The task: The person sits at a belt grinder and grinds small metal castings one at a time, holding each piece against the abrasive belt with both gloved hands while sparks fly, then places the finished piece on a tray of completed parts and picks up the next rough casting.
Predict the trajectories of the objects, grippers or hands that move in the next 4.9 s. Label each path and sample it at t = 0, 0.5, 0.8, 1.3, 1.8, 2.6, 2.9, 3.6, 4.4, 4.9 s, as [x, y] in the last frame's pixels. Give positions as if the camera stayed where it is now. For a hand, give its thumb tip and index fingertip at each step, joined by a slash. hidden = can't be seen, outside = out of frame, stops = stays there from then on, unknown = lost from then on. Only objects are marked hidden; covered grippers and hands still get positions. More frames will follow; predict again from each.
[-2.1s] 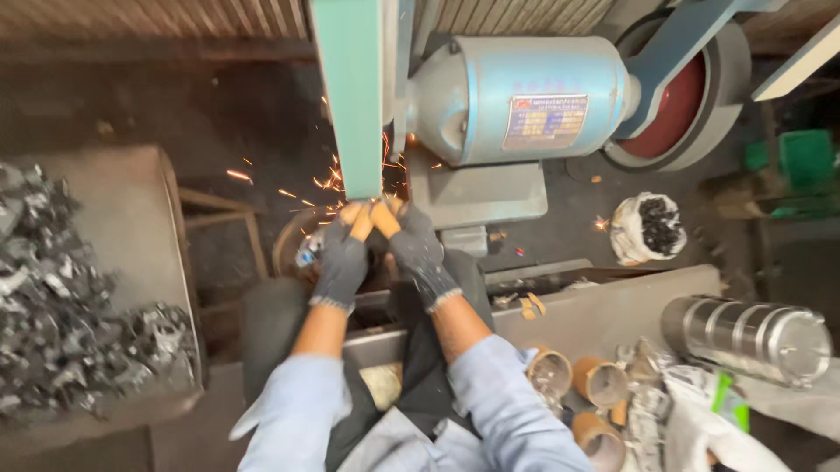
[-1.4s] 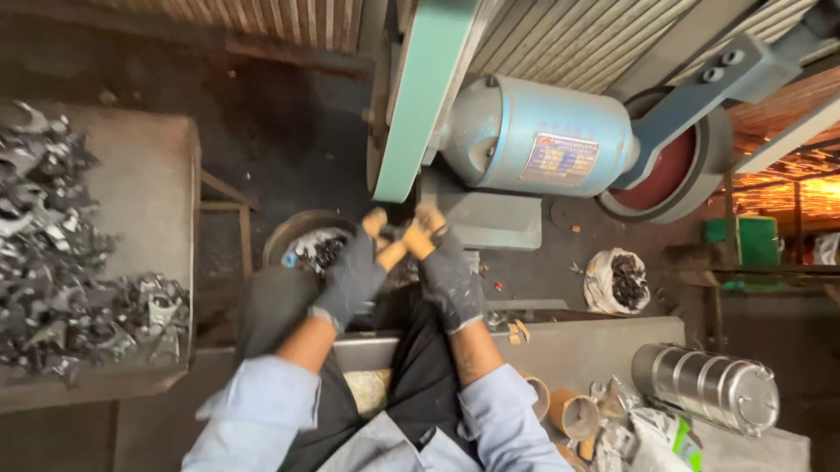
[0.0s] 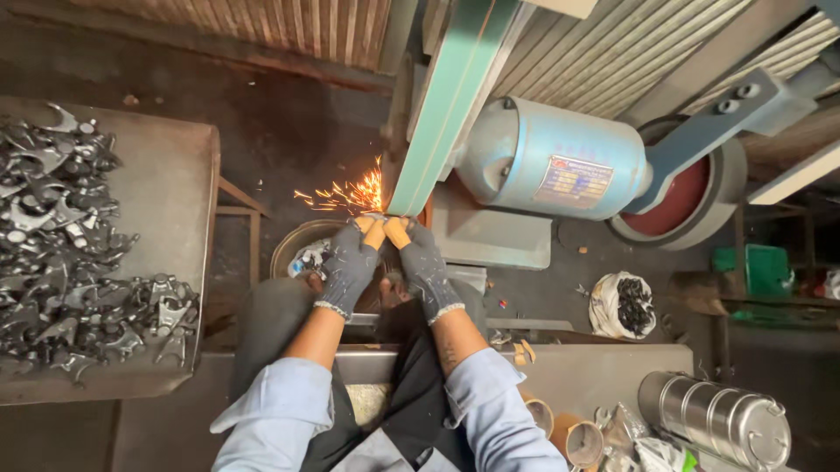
small forked metal casting: [379, 218] [415, 235] [408, 264] [401, 235] [404, 282] [399, 249] [387, 225] [422, 220] hidden hidden
small forked metal casting: [172, 315] [172, 315] [172, 315] [172, 315] [172, 315] [172, 315] [172, 315] [172, 315] [292, 273] [385, 266]
left hand: [383, 230]/[383, 224] [410, 254]/[410, 240] [402, 293]/[405, 246] [402, 248]/[409, 238] [415, 306]/[414, 261] [406, 284]/[414, 252] [382, 255]/[384, 251] [412, 261]/[404, 250] [261, 295]/[255, 273] [373, 275]/[364, 271]
right hand: [389, 221]/[380, 224] [420, 248]/[414, 236] [408, 284]/[413, 263] [390, 252]/[391, 229] [412, 303]/[407, 277] [396, 261]/[387, 253] [394, 230]/[388, 225] [442, 212]/[427, 209] [326, 305]/[326, 273] [398, 272]/[386, 260]

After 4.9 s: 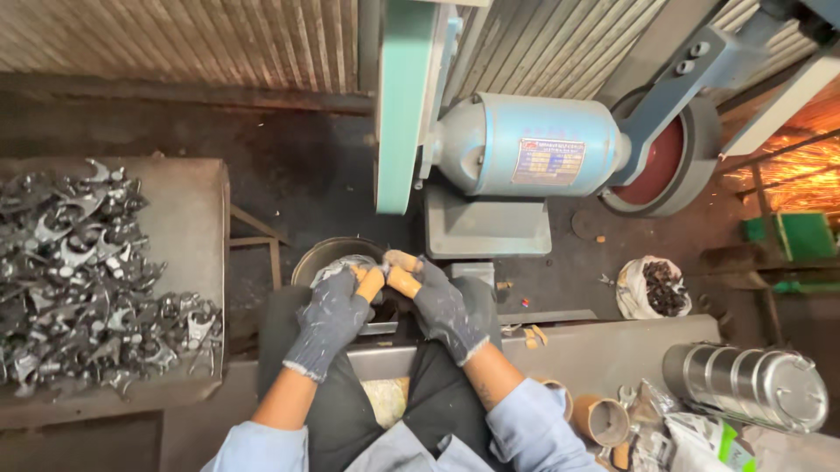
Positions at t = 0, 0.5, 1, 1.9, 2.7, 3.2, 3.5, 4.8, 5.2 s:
small forked metal casting: [383, 270] [392, 229] [411, 222] [387, 229] [384, 226] [396, 261] [393, 236] [389, 233] [391, 251]
left hand: [370, 278]/[364, 276] [386, 243]/[392, 232] [404, 236]/[403, 224] [389, 257]/[383, 249] [378, 245]/[373, 236] [396, 285]/[394, 249] [400, 253]/[408, 245] [394, 228]/[407, 231] [401, 287]/[394, 245]
right hand: [394, 272]/[383, 264] [399, 235]/[394, 233] [422, 227]/[419, 220] [393, 230]/[382, 234] [391, 231]/[383, 234] [395, 272]/[393, 262] [387, 262]/[386, 243] [380, 251]/[380, 242] [386, 258]/[379, 254]

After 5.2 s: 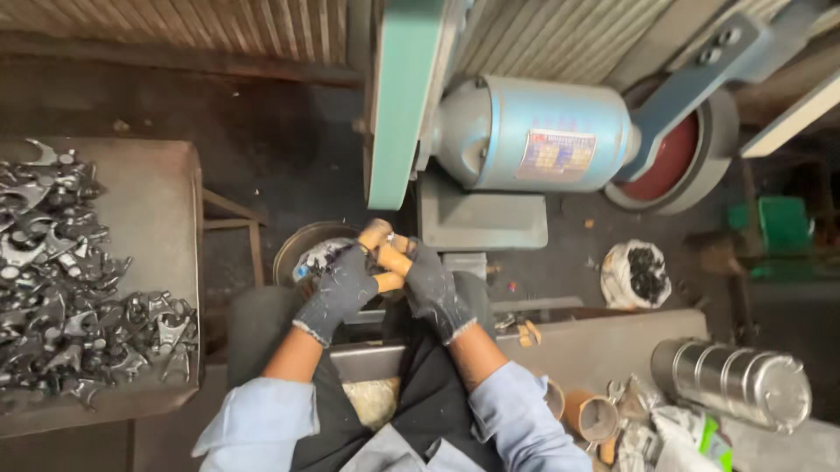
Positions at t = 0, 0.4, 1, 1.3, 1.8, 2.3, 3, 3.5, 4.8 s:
small forked metal casting: [388, 243] [380, 221] [419, 213] hidden hidden hidden hidden hidden hidden
small forked metal casting: [171, 332] [171, 332] [171, 332] [171, 316] [331, 285] [374, 251] [368, 221] [392, 214] [383, 216]
left hand: [398, 281]/[391, 236] [382, 239]/[382, 242] [398, 247]/[383, 228] [188, 322]/[163, 319] [335, 299]/[314, 270] [352, 257]/[351, 253] [371, 235]/[372, 234] [390, 219]/[391, 214] [380, 234]/[367, 227]
right hand: [384, 251]/[375, 245] [389, 220]/[387, 230] [440, 205]/[432, 200] [371, 280]/[375, 258] [355, 276]/[351, 260] [390, 256]/[369, 253] [378, 219]/[362, 227] [404, 219]/[402, 216] [391, 213]/[363, 216]

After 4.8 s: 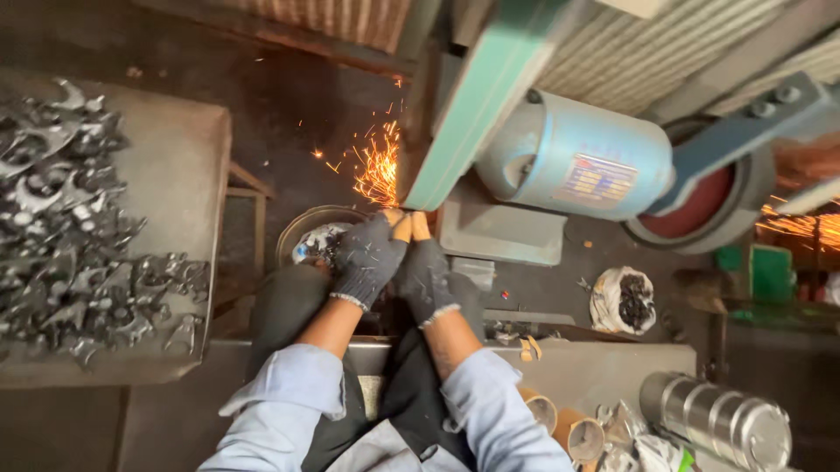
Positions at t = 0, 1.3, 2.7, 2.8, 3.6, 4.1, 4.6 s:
small forked metal casting: [409, 212] [411, 251] [410, 219] [407, 221] [400, 219] [428, 213] hidden
left hand: [402, 229]/[389, 220] [400, 282]/[407, 243] [414, 225]/[424, 230] [418, 239]/[425, 236] [395, 249]/[404, 246] [438, 217]/[453, 221] [146, 291]/[148, 274]
right hand: [418, 211]/[390, 210] [407, 264]/[422, 242] [405, 227]/[399, 210] [407, 220]/[394, 209] [408, 213]/[402, 218] [453, 206]/[444, 203] [388, 283]/[396, 263]

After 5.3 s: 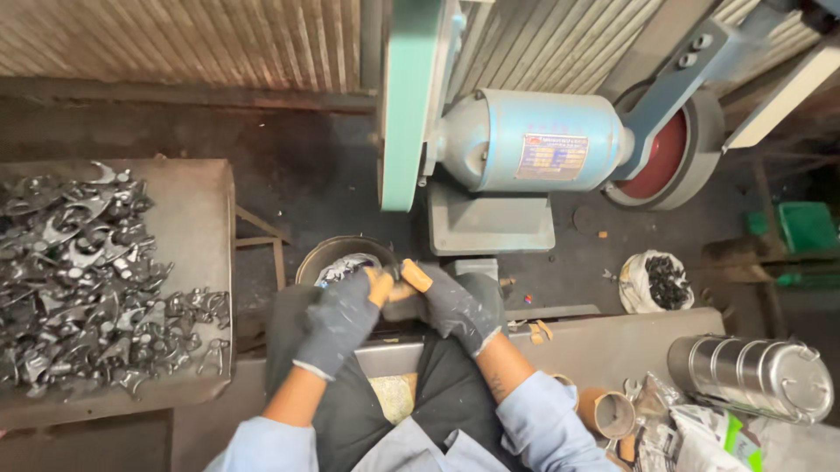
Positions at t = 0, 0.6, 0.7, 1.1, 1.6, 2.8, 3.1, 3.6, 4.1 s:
small forked metal casting: [395, 275] [397, 228] [410, 225] [426, 219] [395, 224] [387, 225] [418, 225] [410, 237] [411, 249]
left hand: [385, 286]/[375, 281] [390, 240]/[388, 229] [397, 242]/[392, 235] [420, 241]/[420, 236] [391, 249]/[392, 239] [378, 242]/[378, 230] [417, 244]/[416, 233] [416, 253]/[423, 242] [407, 274]/[408, 244]
right hand: [407, 270]/[388, 278] [405, 238]/[401, 239] [414, 230]/[410, 230] [432, 220]/[426, 217] [397, 232]/[397, 229] [391, 227]/[385, 229] [430, 229]/[422, 224] [408, 259]/[399, 242] [398, 264]/[397, 241]

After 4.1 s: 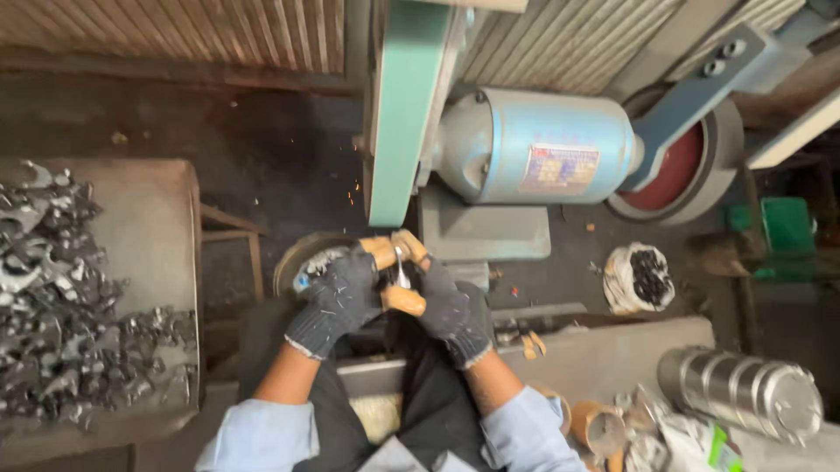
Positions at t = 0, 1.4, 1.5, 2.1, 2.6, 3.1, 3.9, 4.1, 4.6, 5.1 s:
small forked metal casting: [400, 262] [387, 235] [383, 236] [408, 223] hidden hidden hidden hidden hidden hidden
small forked metal casting: hidden hidden hidden hidden [170, 300] [370, 293] [401, 233] [396, 227] [403, 248] [393, 229]
left hand: [395, 288]/[397, 255] [385, 269]/[391, 253] [385, 261]/[388, 248] [416, 238]/[420, 240] [175, 309]/[171, 287] [361, 297]/[351, 291] [393, 247]/[388, 236] [387, 242]/[377, 228] [381, 278]/[382, 255] [390, 251]/[386, 237]
right hand: [387, 283]/[385, 254] [386, 247]/[379, 241] [387, 236]/[379, 232] [433, 212]/[421, 216] [337, 340]/[339, 308] [372, 294]/[359, 293] [407, 238]/[406, 237] [405, 232]/[405, 230] [404, 257]/[413, 234] [397, 231]/[390, 233]

